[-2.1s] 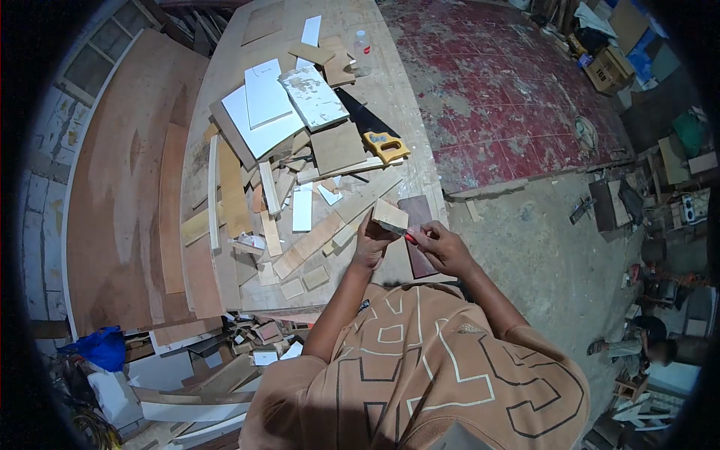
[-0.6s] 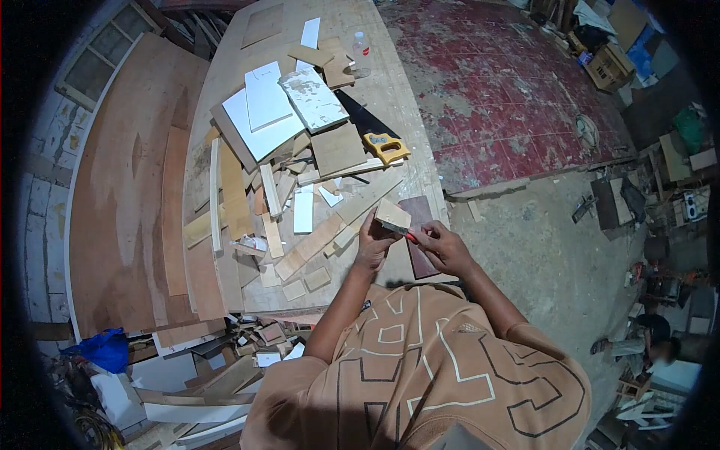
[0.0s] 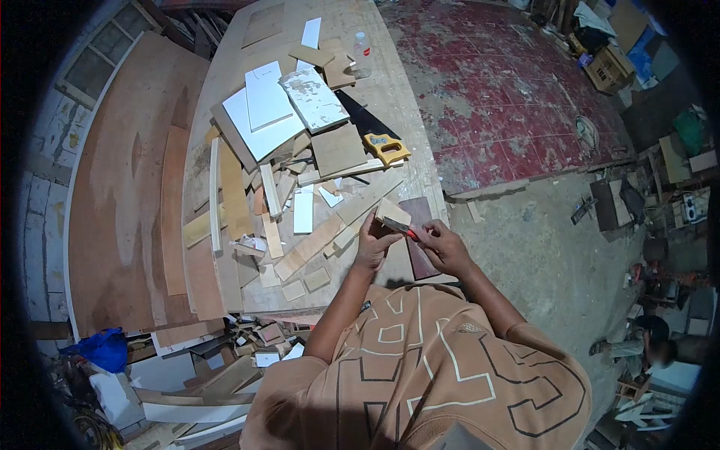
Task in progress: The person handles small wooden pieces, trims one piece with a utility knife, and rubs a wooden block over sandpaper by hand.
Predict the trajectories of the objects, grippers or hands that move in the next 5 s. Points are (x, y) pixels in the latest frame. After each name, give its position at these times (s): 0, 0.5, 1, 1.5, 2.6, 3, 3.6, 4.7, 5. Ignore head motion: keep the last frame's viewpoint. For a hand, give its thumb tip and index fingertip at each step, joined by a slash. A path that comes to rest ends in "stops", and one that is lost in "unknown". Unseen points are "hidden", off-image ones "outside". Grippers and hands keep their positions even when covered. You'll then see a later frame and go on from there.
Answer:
small square wooden block: (393, 214) (394, 222) (392, 216) (394, 216) (397, 218) (398, 217) (398, 218) (379, 210) (380, 211)
red utility knife: (413, 234) (429, 214) (412, 239) stops
left hand: (401, 238)/(390, 205) (404, 242)/(392, 209) (401, 241)/(392, 210) (402, 242)/(393, 210) (403, 243)/(397, 215) (403, 244)/(398, 216) (406, 245)/(399, 215) (389, 217)/(368, 199) (388, 216)/(370, 202)
right hand: (423, 248)/(411, 230) (435, 228)/(429, 212) (425, 250)/(411, 233) (426, 247)/(413, 230) (426, 248)/(412, 232) (425, 247)/(413, 232) (425, 248)/(412, 231) stops

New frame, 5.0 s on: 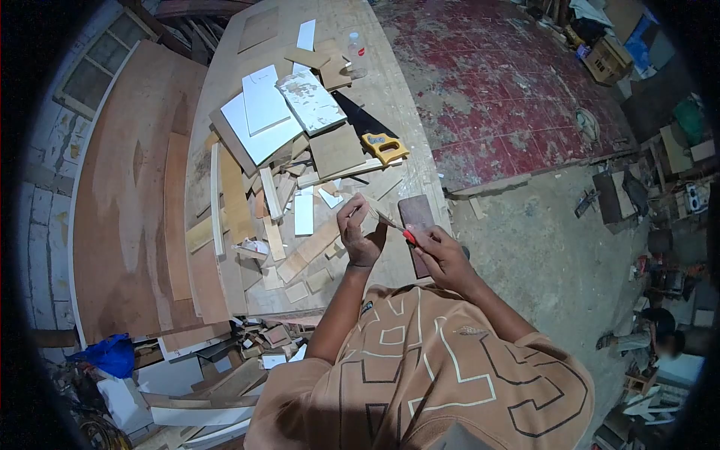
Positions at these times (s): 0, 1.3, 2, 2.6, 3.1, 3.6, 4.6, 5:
small square wooden block: (377, 210) (375, 209) (380, 212) (385, 215) (385, 217) (385, 216) (385, 211) (392, 218)
red utility knife: (409, 236) (416, 235) (413, 241) (417, 242) (423, 240) (420, 241) (422, 229) (422, 227)
left hand: (385, 215)/(366, 202) (388, 217)/(363, 201) (394, 221)/(369, 202) (398, 226)/(376, 202) (400, 228)/(377, 205) (400, 227)/(375, 204) (378, 228)/(386, 202) (374, 234)/(395, 214)
right hand: (419, 251)/(409, 228) (427, 251)/(416, 229) (426, 253)/(413, 235) (428, 254)/(415, 236) (432, 250)/(419, 234) (432, 251)/(419, 234) (436, 239)/(420, 222) (435, 238)/(415, 224)

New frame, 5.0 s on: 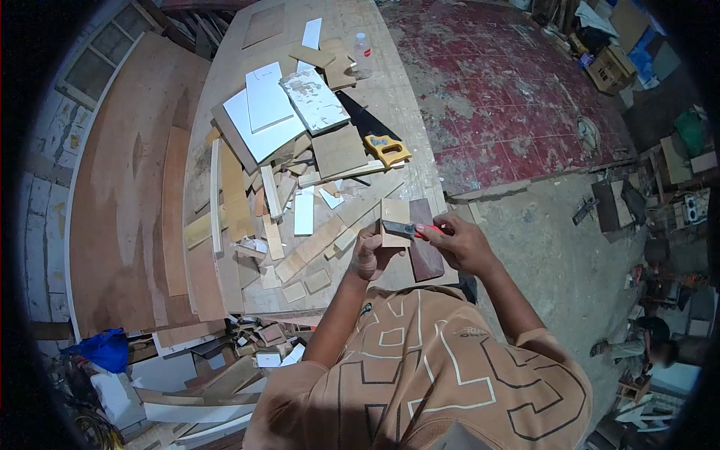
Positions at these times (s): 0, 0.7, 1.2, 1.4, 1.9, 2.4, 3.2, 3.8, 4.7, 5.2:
red utility knife: (425, 232) (427, 228) (441, 200) (460, 195) (415, 231) (413, 233) (416, 236) (421, 233) (437, 216) (423, 245)
left hand: (377, 237)/(398, 218) (376, 236)/(401, 218) (375, 241)/(401, 217) (379, 244)/(395, 214) (392, 239)/(389, 211) (399, 242)/(393, 214) (398, 242)/(394, 216) (403, 248)/(401, 221) (402, 246)/(395, 214) (401, 241)/(389, 208)
right hand: (438, 243)/(418, 228) (442, 240)/(422, 229) (451, 216)/(436, 197) (468, 212)/(458, 188) (430, 246)/(416, 224) (428, 249)/(413, 228) (430, 248)/(416, 229) (434, 246)/(420, 226) (450, 231)/(441, 208) (438, 258)/(423, 240)

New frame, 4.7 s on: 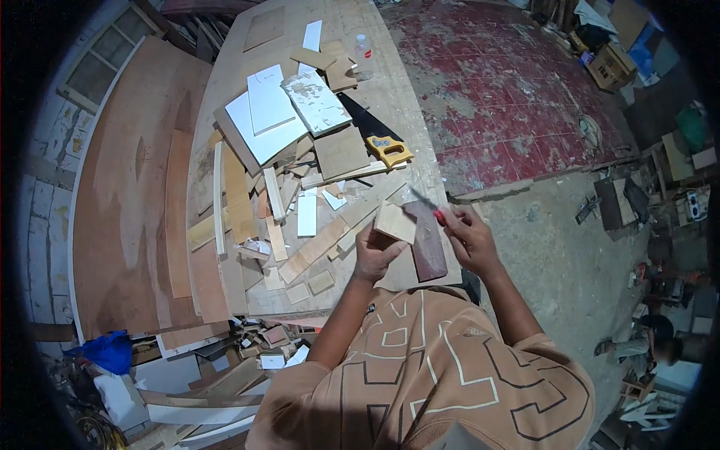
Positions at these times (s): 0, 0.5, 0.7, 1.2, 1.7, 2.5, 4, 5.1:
small square wooden block: (395, 222) (392, 218) (394, 222) (391, 219) (388, 217) (393, 218) (399, 223) (414, 235)
red utility knife: (439, 215) (425, 244) (433, 231) (427, 243) (429, 241) (423, 243) (425, 240) (441, 197)
left hand: (405, 246)/(398, 214) (403, 240)/(391, 208) (405, 245)/(395, 210) (401, 241)/(390, 209) (397, 240)/(388, 209) (402, 243)/(390, 208) (407, 249)/(399, 215) (411, 257)/(418, 226)
right hand: (452, 231)/(443, 207) (441, 257)/(425, 239) (444, 247)/(432, 228) (443, 251)/(429, 235) (444, 252)/(430, 238) (440, 253)/(423, 237) (440, 252)/(423, 232) (422, 215)/(422, 211)

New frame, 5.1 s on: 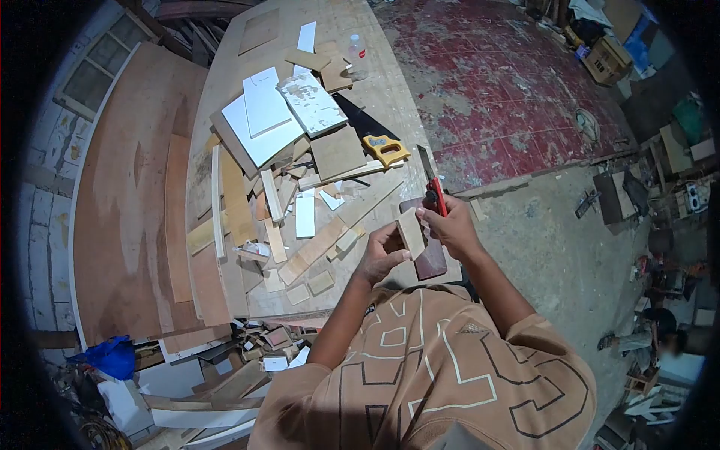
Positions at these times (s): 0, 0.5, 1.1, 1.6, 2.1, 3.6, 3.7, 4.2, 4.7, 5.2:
small square wooden block: (411, 233) (407, 236) (392, 225) (396, 228) (385, 230) (382, 235) (381, 233) (379, 234) stops
red utility knife: (436, 193) (427, 203) (429, 206) (424, 209) (428, 204) (425, 212) (425, 212) (425, 212) (423, 213) (432, 205)
left hand: (408, 255)/(415, 223) (406, 257)/(412, 225) (401, 247)/(393, 208) (404, 249)/(396, 213) (383, 225)/(381, 211) (371, 228)/(389, 214) (369, 226)/(388, 214) (368, 227)/(386, 215) (375, 232)/(380, 217) (374, 235)/(380, 223)
right hand: (418, 213)/(418, 209) (426, 219)/(424, 208) (418, 225)/(417, 211) (419, 222)/(417, 214) (425, 210)/(427, 199) (424, 222)/(431, 210) (424, 221)/(431, 209) (424, 222)/(430, 210) (421, 224)/(427, 211) (428, 218)/(432, 224)

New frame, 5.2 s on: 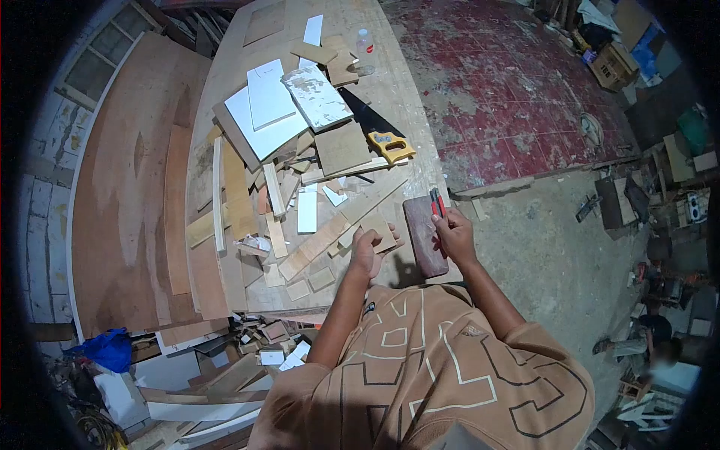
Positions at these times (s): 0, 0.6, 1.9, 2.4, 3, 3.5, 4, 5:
small square wooden block: (379, 233) (385, 231) (352, 243) (332, 265) (325, 247) (337, 248) (355, 238) (420, 224)
red utility knife: (438, 206) (417, 225) (377, 241) (353, 257) (345, 239) (347, 212) (340, 212) (340, 212)
left hand: (378, 234)/(384, 221) (394, 226)/(390, 223) (374, 238)/(352, 239) (347, 253)/(334, 253) (341, 236)/(325, 237) (311, 242)/(336, 232) (348, 239)/(356, 229) (408, 222)/(411, 218)
right hand: (433, 218)/(438, 225) (420, 250)/(416, 241) (392, 247)/(401, 242) (373, 263)/(381, 254) (360, 244)/(361, 231) (360, 214)/(359, 205) (361, 225)/(356, 215) (429, 228)/(426, 218)

